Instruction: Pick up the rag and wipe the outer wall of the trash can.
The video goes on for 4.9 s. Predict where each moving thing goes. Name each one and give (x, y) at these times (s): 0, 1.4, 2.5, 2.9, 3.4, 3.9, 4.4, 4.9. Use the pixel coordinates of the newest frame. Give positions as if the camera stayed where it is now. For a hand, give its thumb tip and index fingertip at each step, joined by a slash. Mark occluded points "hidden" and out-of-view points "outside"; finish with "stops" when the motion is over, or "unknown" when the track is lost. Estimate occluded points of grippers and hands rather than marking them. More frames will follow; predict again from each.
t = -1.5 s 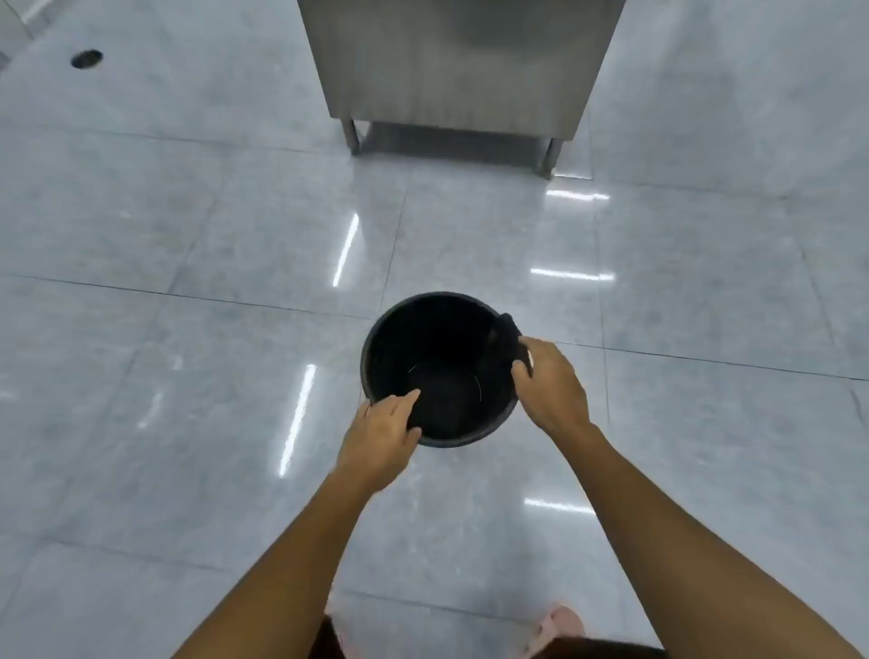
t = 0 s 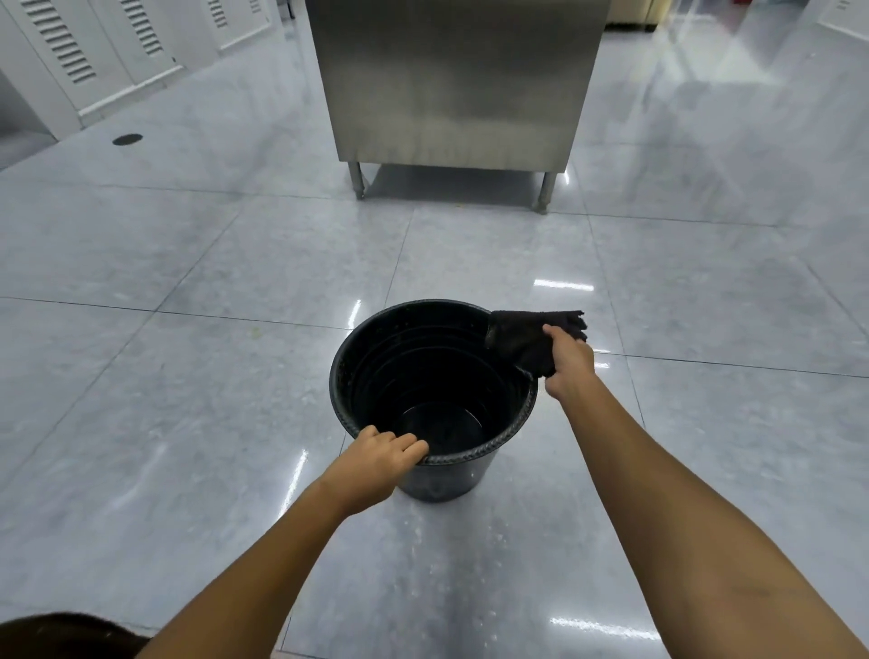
black plastic trash can: (433, 397) (403, 460) (414, 457) (418, 450) (432, 446) (416, 473) (409, 480) (417, 472)
black rag: (531, 340) (456, 409) (466, 382) (516, 477) (507, 441) (475, 429) (493, 421) (532, 473)
left hand: (367, 475)/(406, 458) (374, 428)/(364, 445) (390, 422)/(371, 454) (393, 407)/(376, 444) (411, 390)/(412, 395) (379, 408)/(365, 439) (404, 430)/(382, 462) (396, 409)/(382, 450)
right hand: (537, 327)/(544, 331) (423, 431)/(443, 385) (463, 376)/(459, 354) (483, 457)/(494, 428) (501, 407)/(499, 391) (433, 438)/(438, 399) (465, 380)/(459, 359) (532, 463)/(534, 450)

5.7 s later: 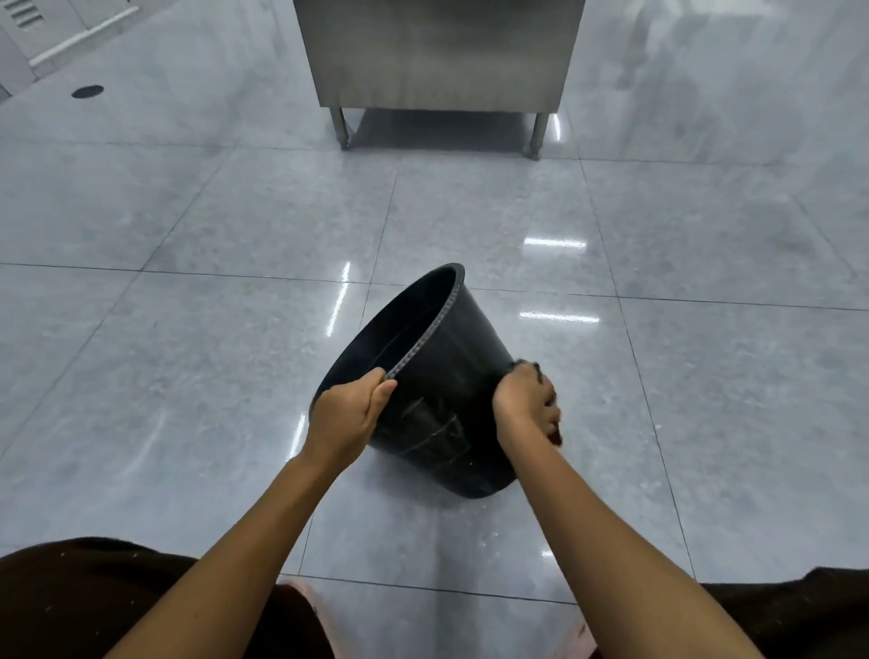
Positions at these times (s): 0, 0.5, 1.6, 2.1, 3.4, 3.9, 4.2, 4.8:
black plastic trash can: (429, 383) (414, 381) (427, 374) (415, 367) (419, 353) (416, 353) (415, 350) (412, 356)
black rag: (535, 394) (469, 308) (483, 341) (504, 363) (476, 318) (477, 334) (495, 349) (460, 323)
left hand: (391, 373)/(374, 402) (404, 361)/(384, 395) (421, 335)/(404, 369) (395, 349)/(400, 368) (401, 330)/(397, 362) (394, 328)/(394, 364) (390, 330)/(390, 353) (390, 345)/(391, 376)
right hand: (532, 371)/(530, 369) (466, 293)/(455, 290) (460, 344)/(466, 314) (484, 335)/(487, 324) (469, 313)/(465, 290) (451, 317)/(454, 294) (481, 340)/(488, 322) (428, 335)/(431, 297)

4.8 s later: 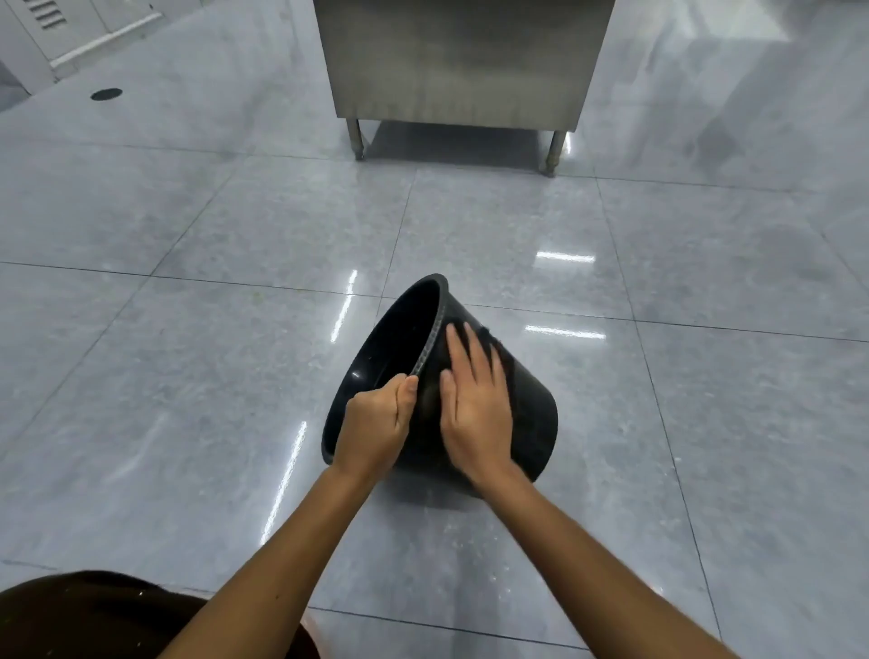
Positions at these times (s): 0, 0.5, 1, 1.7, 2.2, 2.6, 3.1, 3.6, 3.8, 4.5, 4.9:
black plastic trash can: (432, 387) (441, 391) (452, 392) (447, 395) (445, 398) (454, 408) (447, 397) (435, 405) (434, 407) (448, 406) (454, 403)
black rag: (482, 353) (486, 342) (515, 367) (544, 403) (516, 389) (521, 374) (544, 397) (483, 352) (478, 314) (550, 411) (502, 375)
left hand: (410, 376)/(408, 406) (423, 382)/(413, 416) (426, 366)/(421, 404) (420, 392)/(408, 400) (421, 373)/(417, 410) (430, 362)/(424, 402) (389, 412)/(388, 422) (414, 386)/(399, 424) (418, 396)/(402, 429) (437, 388)/(426, 427) (436, 360)/(421, 400)
right hand: (449, 365)/(452, 324) (468, 347)/(467, 314) (496, 349)/(497, 326) (550, 384)/(548, 379) (503, 396)/(508, 365) (490, 366)/(491, 339) (547, 393)/(549, 380) (454, 360)/(459, 323) (484, 306)/(462, 299) (561, 408)/(555, 396) (487, 383)/(492, 350)

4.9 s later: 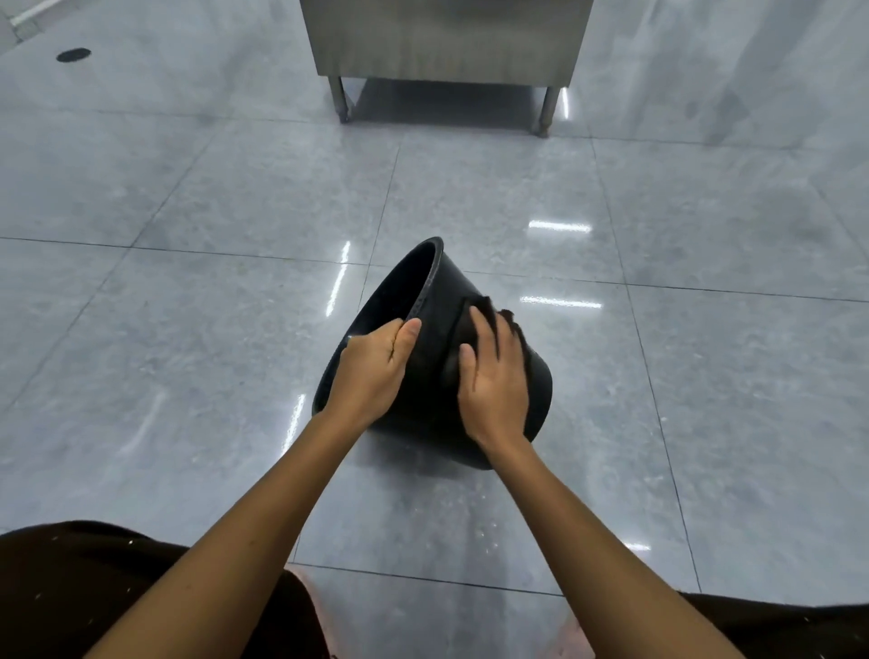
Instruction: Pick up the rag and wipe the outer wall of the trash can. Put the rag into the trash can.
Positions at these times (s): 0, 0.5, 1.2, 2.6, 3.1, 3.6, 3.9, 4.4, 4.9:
black plastic trash can: (432, 359) (428, 355) (423, 360) (435, 353) (419, 334) (420, 310) (407, 304) stops
black rag: (486, 334) (523, 355) (468, 264) (525, 435) (516, 426) (560, 392) (551, 371) (514, 348) (517, 310)
left hand: (416, 317)/(401, 358) (395, 340)/(386, 368) (408, 346)/(396, 383) (465, 393)/(434, 391) (448, 399)/(424, 392) (398, 387)/(403, 365) (489, 359)/(497, 321) (486, 308)/(501, 317) (471, 242)/(501, 250)
right hand: (470, 342)/(476, 310) (524, 343)/(525, 331) (474, 263)/(452, 271) (540, 369)/(534, 415) (532, 396)/(508, 409) (579, 369)/(548, 374) (561, 340)/(548, 343) (538, 336)/(558, 316) (564, 298)/(539, 292)

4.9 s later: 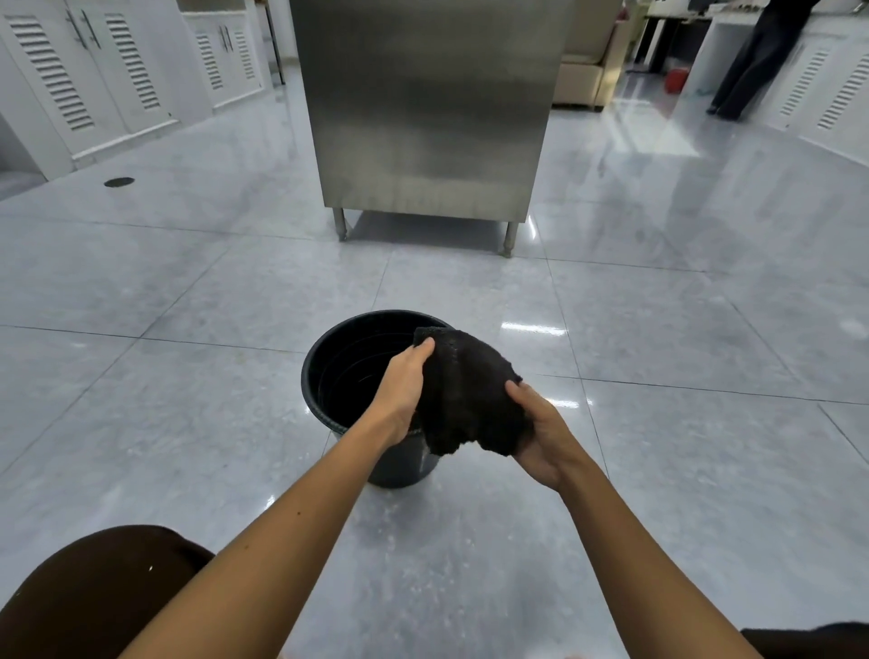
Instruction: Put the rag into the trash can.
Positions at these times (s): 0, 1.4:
left hand: (433, 339)/(456, 346) (455, 386)/(445, 405)
right hand: (503, 382)/(486, 378) (480, 380)/(478, 384)

